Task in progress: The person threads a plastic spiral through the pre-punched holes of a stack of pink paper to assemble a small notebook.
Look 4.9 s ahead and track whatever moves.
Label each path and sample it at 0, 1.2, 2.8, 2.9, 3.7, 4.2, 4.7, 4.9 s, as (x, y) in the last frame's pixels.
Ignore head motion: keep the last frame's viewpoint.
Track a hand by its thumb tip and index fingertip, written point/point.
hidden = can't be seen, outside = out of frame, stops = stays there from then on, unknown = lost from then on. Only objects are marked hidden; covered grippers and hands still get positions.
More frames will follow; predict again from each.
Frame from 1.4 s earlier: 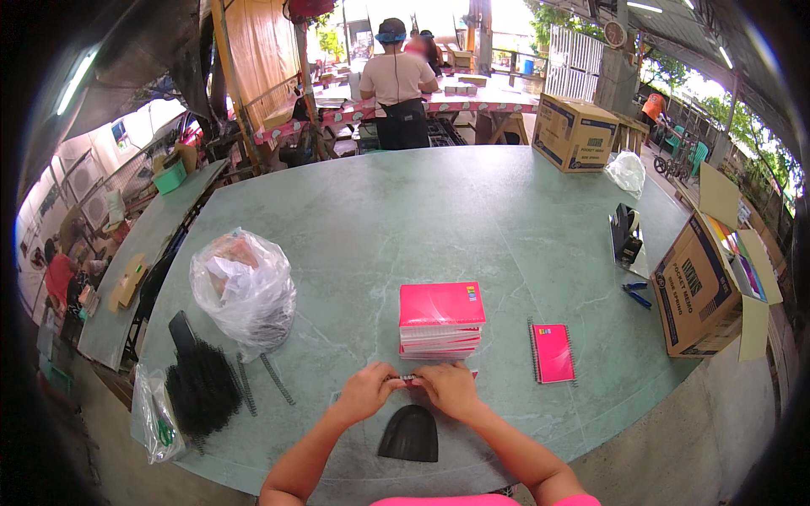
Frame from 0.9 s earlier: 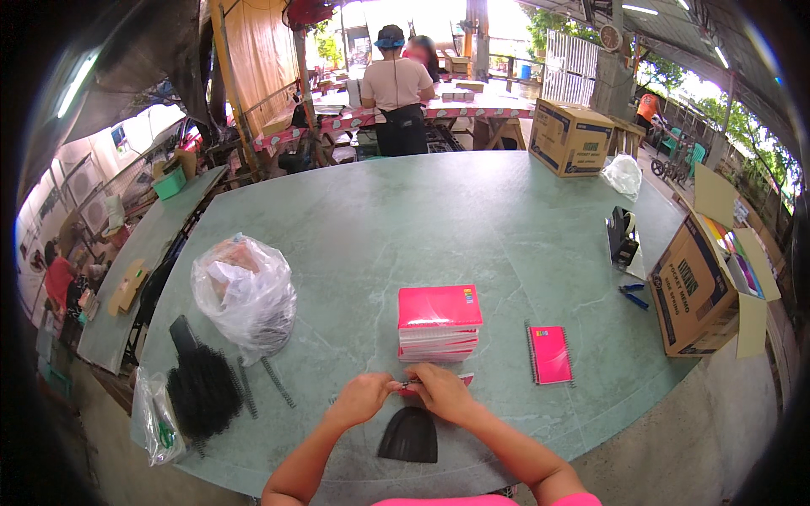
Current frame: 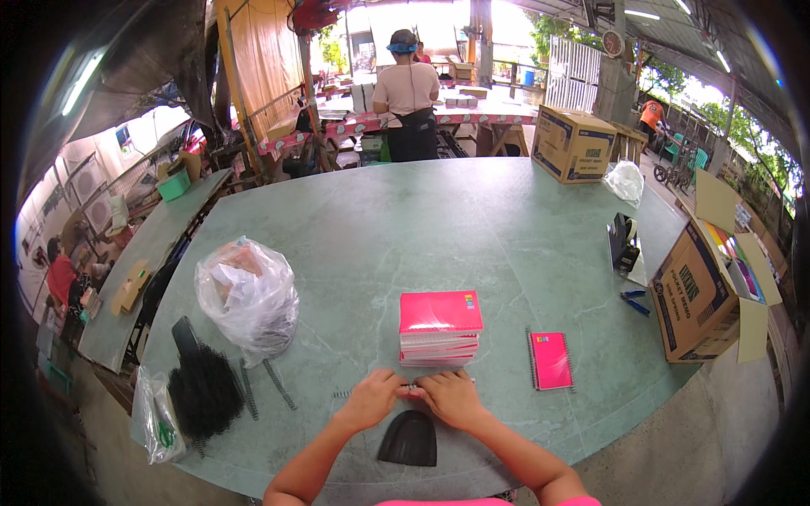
pink notebook: (423, 390) (434, 383) (424, 397) (422, 395) (409, 392) (400, 385) (403, 391) (410, 391)
black spiral coil: (400, 387) (420, 373) (417, 385) (417, 383) (406, 378) (400, 378) (397, 386) (406, 382)
black rubber pad: (409, 440) (403, 381) (423, 464) stops
right hand: (422, 393)/(421, 384) (444, 388)/(442, 379) (428, 389)/(427, 378) (428, 390)/(428, 379) (414, 384)/(417, 374) (411, 390)/(411, 382) (413, 389)/(414, 380) (418, 384)/(421, 378)

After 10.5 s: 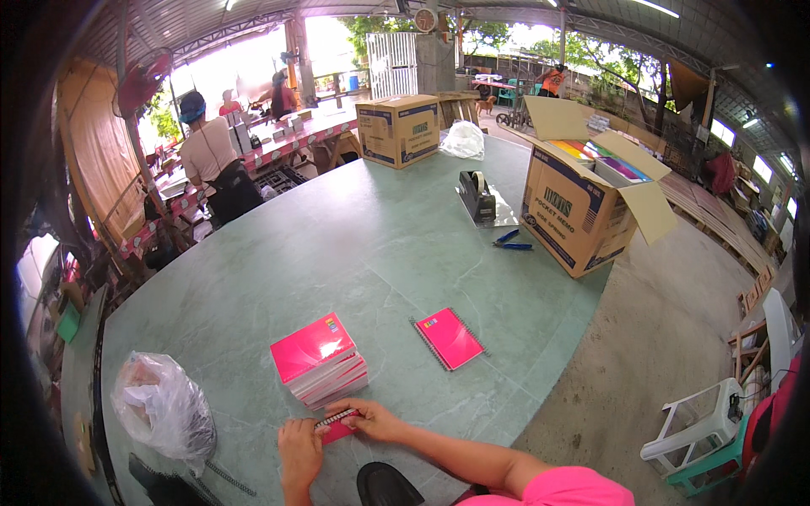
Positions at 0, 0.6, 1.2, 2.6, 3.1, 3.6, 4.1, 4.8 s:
left hand: (324, 435)/(314, 427) (333, 430)/(317, 420) (339, 428)/(330, 417) (335, 427)/(326, 416) (324, 423)/(323, 414) (330, 422)/(324, 416) (344, 422)/(338, 408) (347, 424)/(345, 417)
right hand: (337, 423)/(327, 413) (353, 414)/(348, 407) (351, 415)/(351, 411) (354, 412)/(349, 409) (338, 413)/(333, 412) (340, 411)/(336, 411) (350, 419)/(346, 414) (353, 421)/(347, 418)

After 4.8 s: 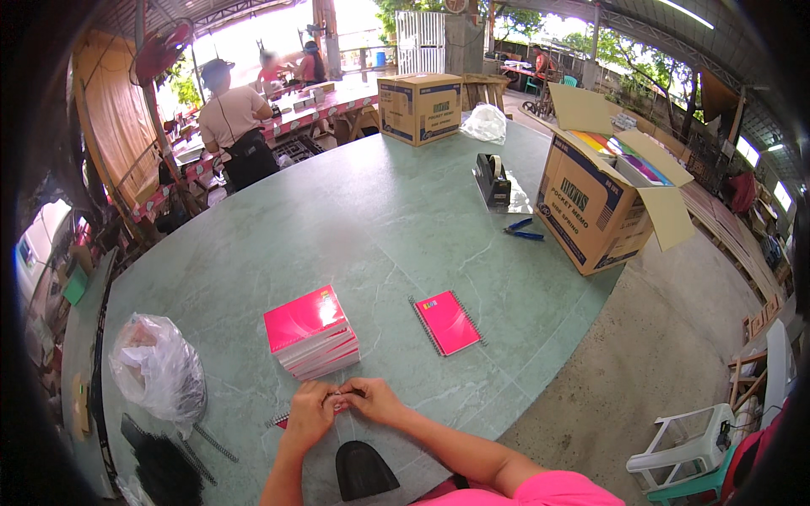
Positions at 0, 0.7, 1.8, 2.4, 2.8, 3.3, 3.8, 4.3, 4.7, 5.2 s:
pink notebook: (316, 410) (398, 384) (444, 320) stops
black spiral coil: (321, 400) (415, 390) (463, 313) stops
pink notebook: (304, 318) (304, 318) (304, 318) (307, 317) (303, 324) (359, 392) (353, 383) (346, 396) stops
black spiral coil: (216, 443) (216, 443) (216, 443) (216, 443) (216, 443) (209, 437) (215, 439) (273, 404) (273, 395) (297, 417)
left hand: (334, 400)/(332, 392) (394, 425)/(396, 409) (346, 414)/(342, 400) (290, 352)/(284, 334) (271, 352)/(267, 340) (238, 407)/(231, 409) (220, 446)/(216, 453) (296, 425)/(280, 411) (278, 396)/(267, 387) (304, 412)/(302, 399)
right hand: (340, 397)/(335, 393) (397, 400)/(400, 383) (448, 359)/(445, 338) (406, 353)/(402, 335) (312, 397)/(295, 380) (347, 403)/(345, 396) (341, 382)/(337, 374) (335, 403)/(332, 398) (331, 408)/(332, 402) (330, 405)/(325, 400)

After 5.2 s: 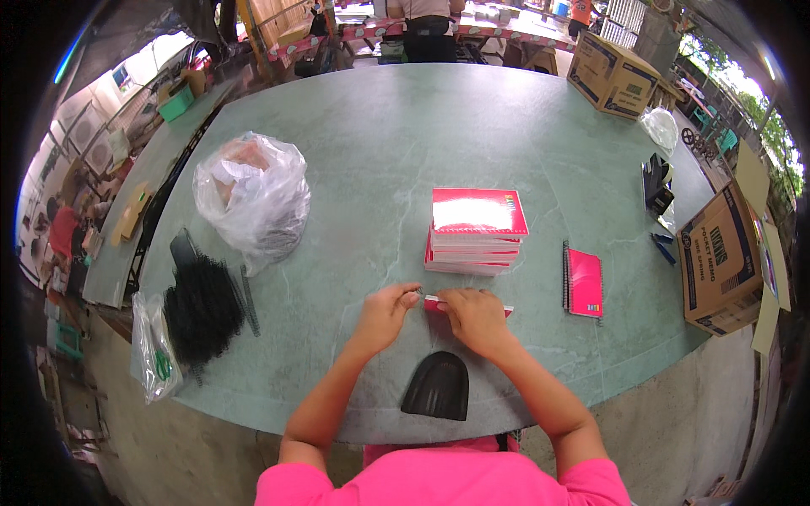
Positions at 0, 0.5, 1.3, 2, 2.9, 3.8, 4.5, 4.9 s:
black rubber pad: (437, 387) (437, 387) (437, 387) (437, 387) (440, 349) (450, 307) (473, 337) (457, 394)
black spiral coil: (402, 304) (396, 321) (394, 331) (404, 303) (404, 310) (454, 282) (464, 287) (460, 294)
left hand: (412, 302)/(415, 288) (402, 308)/(409, 304) (410, 301)/(410, 308) (410, 315)/(403, 301) (426, 339)/(422, 320) (428, 304)/(437, 281) (464, 322)/(473, 307) (466, 307)/(467, 294)
right hand: (444, 307)/(442, 299) (446, 314)/(438, 303) (443, 311)/(437, 300) (427, 308)/(431, 298) (476, 316)/(476, 307) (471, 314)/(468, 299) (472, 317)/(465, 300) (473, 310)/(470, 297)

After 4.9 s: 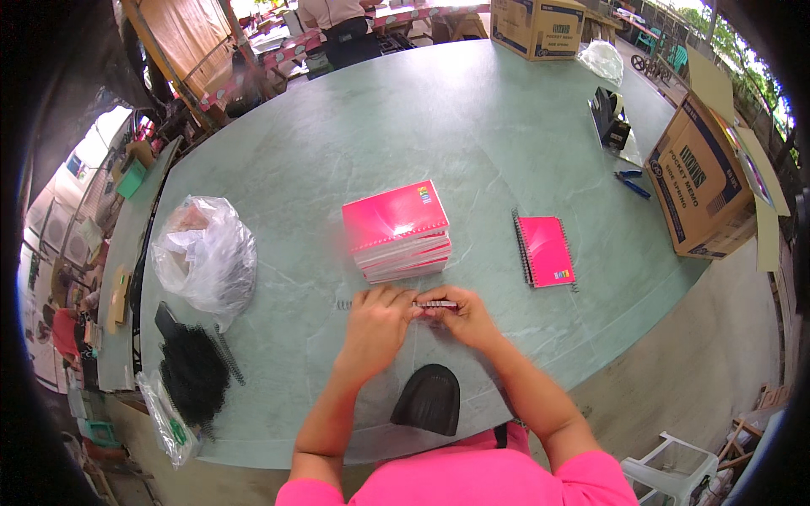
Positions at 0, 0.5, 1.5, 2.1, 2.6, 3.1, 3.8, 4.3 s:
pink notebook: (416, 309) (413, 310) (392, 319) (393, 326) (492, 285) (546, 249) (539, 249) (539, 249)
black spiral coil: (397, 305) (396, 307) (390, 312) (389, 317) (522, 287) (567, 246) stops
left hand: (413, 314)/(410, 300) (417, 313)/(405, 300) (436, 319)/(434, 304) (427, 318)/(421, 309) (440, 310)/(435, 304) (417, 297)/(412, 298) (420, 297)/(415, 297) (425, 295)/(418, 292)
right hand: (425, 313)/(419, 301) (426, 310)/(418, 301) (431, 320)/(431, 313) (426, 323)/(429, 313) (501, 286)/(513, 266) (564, 242)/(567, 233) (535, 267)/(532, 244) (405, 254)/(389, 238)

